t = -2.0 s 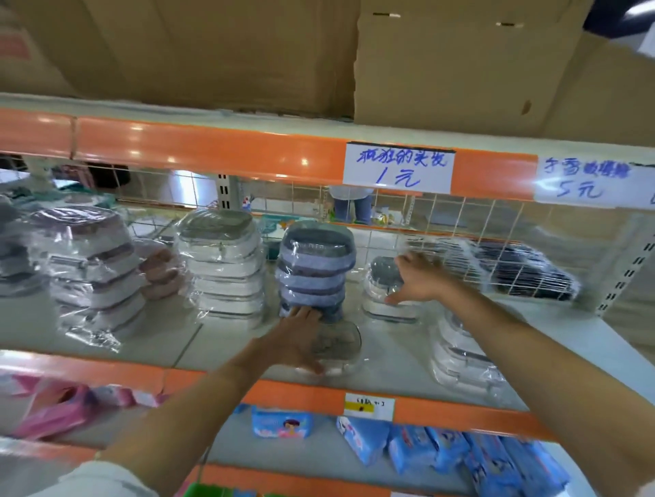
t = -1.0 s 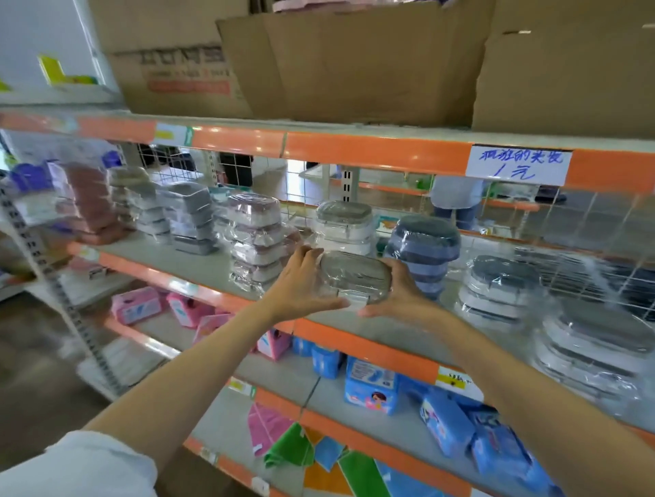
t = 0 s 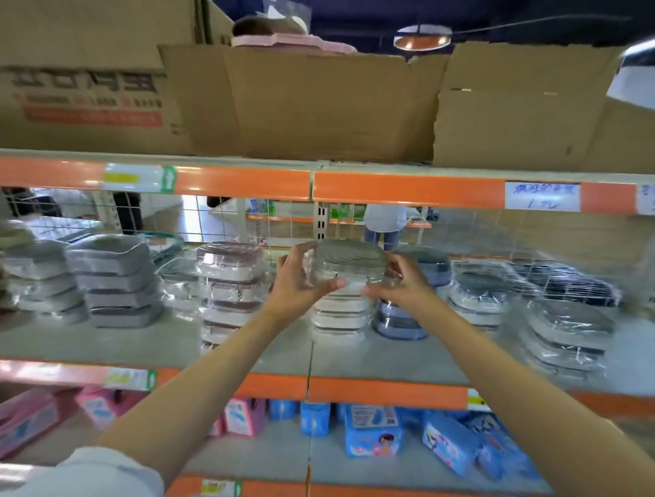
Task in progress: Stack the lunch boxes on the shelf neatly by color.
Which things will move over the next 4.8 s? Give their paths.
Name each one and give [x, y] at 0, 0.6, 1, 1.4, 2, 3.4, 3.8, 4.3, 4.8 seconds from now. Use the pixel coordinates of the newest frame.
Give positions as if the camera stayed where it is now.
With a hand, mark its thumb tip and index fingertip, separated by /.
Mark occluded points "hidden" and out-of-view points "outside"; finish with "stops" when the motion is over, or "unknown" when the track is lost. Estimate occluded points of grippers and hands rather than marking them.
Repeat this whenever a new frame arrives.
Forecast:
white lunch box with grey lid: [348, 265] [339, 239] stops
left hand: [347, 281]/[320, 245] [326, 251]/[319, 248] [322, 248]/[305, 240] [316, 275]/[303, 264] [274, 345]/[262, 335] outside outside outside outside
right hand: [361, 291]/[377, 261] [348, 252]/[369, 229] [348, 251]/[366, 233] [367, 271]/[380, 262] [324, 352]/[323, 329] outside outside outside outside

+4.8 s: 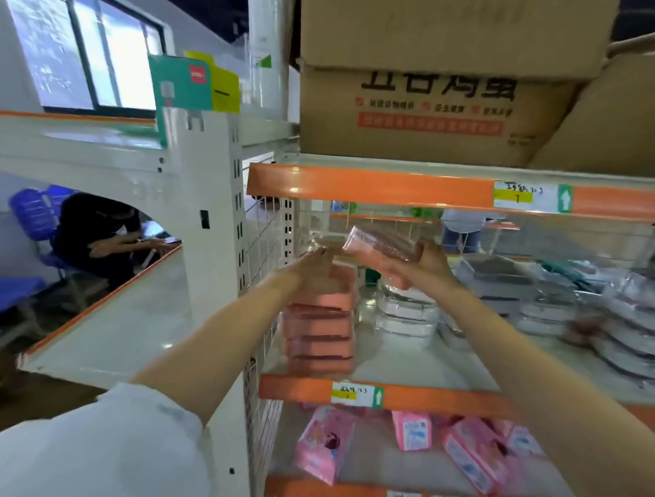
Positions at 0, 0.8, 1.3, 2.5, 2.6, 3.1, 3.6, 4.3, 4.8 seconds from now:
pink lunch box with clear lid: [381, 253] [431, 275] [527, 309] [419, 114] [410, 113] [380, 125] [376, 125] [378, 123] [353, 121]
pink lunch box with clear lid: [323, 285] [341, 289] [407, 327] [375, 161] [373, 160] [374, 160] [376, 158] [348, 152] [348, 152]
left hand: [351, 283]/[352, 253] [366, 307]/[355, 259] [454, 359]/[426, 281] [396, 157]/[386, 127] [399, 147]/[374, 121] [372, 94]/[360, 117] [372, 156]/[360, 127] [365, 139]/[351, 135] [314, 93]/[319, 121]
right hand: [371, 261]/[399, 260] [431, 292]/[458, 265] [547, 341]/[559, 292] [432, 102]/[447, 104] [420, 99]/[437, 98] [392, 116]/[407, 99] [393, 124]/[413, 99] [395, 138]/[397, 128] [378, 136]/[380, 135]

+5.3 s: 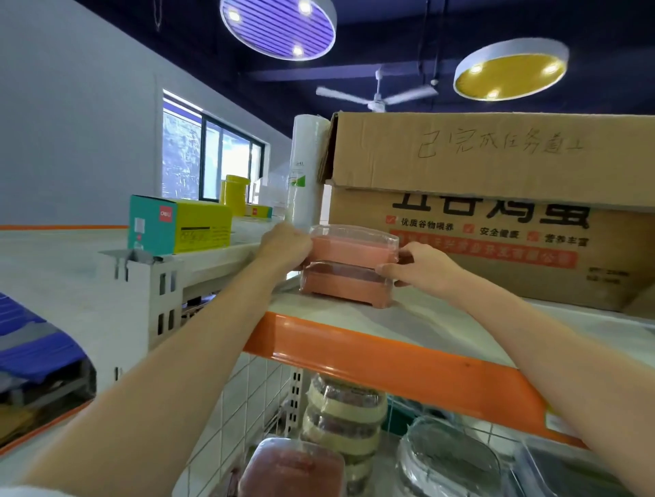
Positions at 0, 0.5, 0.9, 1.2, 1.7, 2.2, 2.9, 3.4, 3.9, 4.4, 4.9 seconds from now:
left hand: [305, 250]/[310, 251] [317, 260]/[317, 260] [312, 254]/[316, 258] [312, 254]/[315, 257] [322, 271]/[313, 260] [286, 480]/[279, 450] [263, 493]/[266, 460] outside/[300, 457] outside/[317, 461] outside/[306, 473] outside
right hand: [371, 266]/[388, 263] [377, 269]/[390, 275] [377, 266]/[397, 274] [378, 264]/[397, 268] [366, 280]/[372, 251] outside/[327, 475] outside/[302, 422] outside/[359, 459] outside outside outside

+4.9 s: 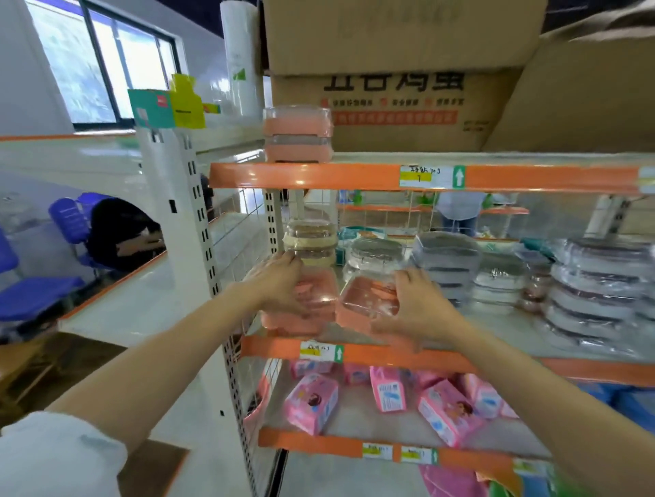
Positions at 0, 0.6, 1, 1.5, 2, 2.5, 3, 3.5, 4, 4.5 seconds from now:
pink lunch box with clear lid: [376, 307] [391, 214] [362, 125] [310, 94] [297, 97] stops
pink lunch box with clear lid: [303, 301] [289, 189] [274, 106] [236, 62] [260, 60] [293, 60] [285, 60] [290, 62] stops
left hand: [318, 313]/[307, 260] [323, 215]/[293, 154] [289, 117]/[264, 82] [261, 66]/[222, 44] [275, 56]/[250, 33] [302, 51]/[296, 43] [267, 58]/[258, 70] [261, 70]/[271, 80] [293, 87]/[272, 76] [272, 66]/[269, 75]
right hand: [362, 322]/[388, 277] [375, 227]/[414, 191] [343, 128]/[374, 103] [293, 94]/[314, 81] [289, 80]/[305, 56] [306, 74]/[313, 69] [306, 71]/[316, 63] [310, 69]/[327, 61] [309, 69]/[331, 57] [315, 67]/[330, 60]

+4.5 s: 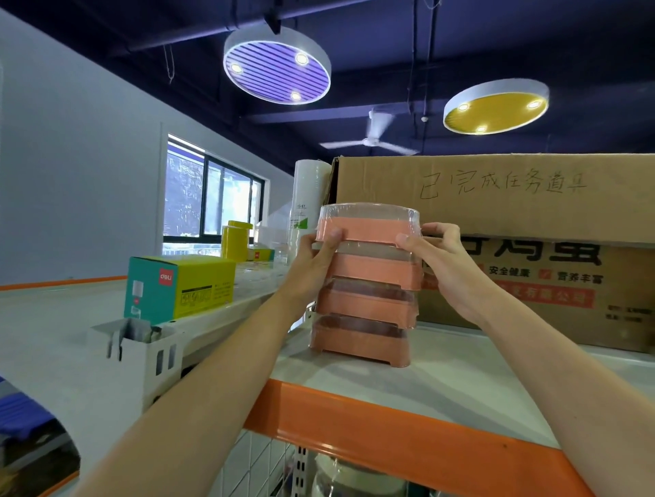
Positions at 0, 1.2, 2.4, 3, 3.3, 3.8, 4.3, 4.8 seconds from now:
left hand: [339, 228]/[333, 235] [348, 234]/[340, 233] [345, 266]/[338, 277] [348, 315]/[341, 302] [348, 310]/[340, 298] [335, 330]/[326, 296] outside outside
right hand: [398, 234]/[418, 223] [392, 245]/[417, 205] [389, 277]/[397, 281] [377, 330]/[396, 327] [380, 326]/[404, 314] [403, 350]/[430, 327] outside outside

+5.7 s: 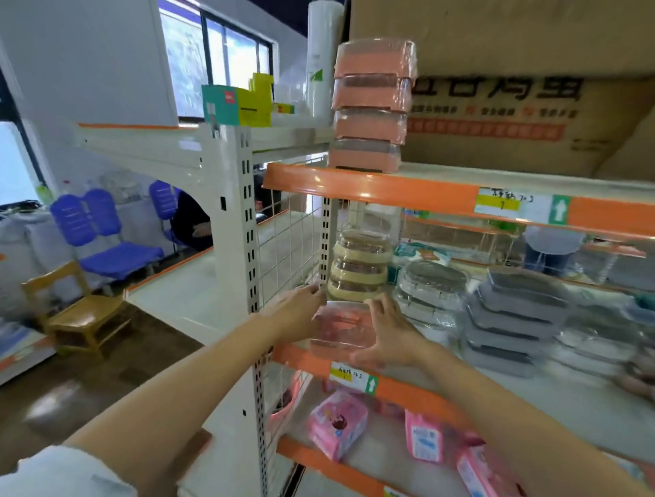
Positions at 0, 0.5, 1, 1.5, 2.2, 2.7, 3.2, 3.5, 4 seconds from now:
pink lunch box with clear lid: [345, 328] [363, 268] [381, 106] [391, 22] [376, 26] [378, 28] [380, 29] stops
left hand: [323, 315]/[328, 296] [358, 224]/[353, 206] [335, 61]/[332, 66] outside/[344, 26] [337, 34]/[350, 48] [338, 38]/[348, 46] [345, 41]/[344, 49] [344, 41]/[344, 44] [340, 52]/[325, 55]
right hand: [345, 356]/[363, 296] [377, 311]/[390, 216] [379, 118]/[416, 48] [387, 26]/outside [394, 16]/[406, 12] [398, 26]/[415, 26] [395, 34]/[402, 42] [394, 34]/[415, 41] [401, 45]/[436, 22]

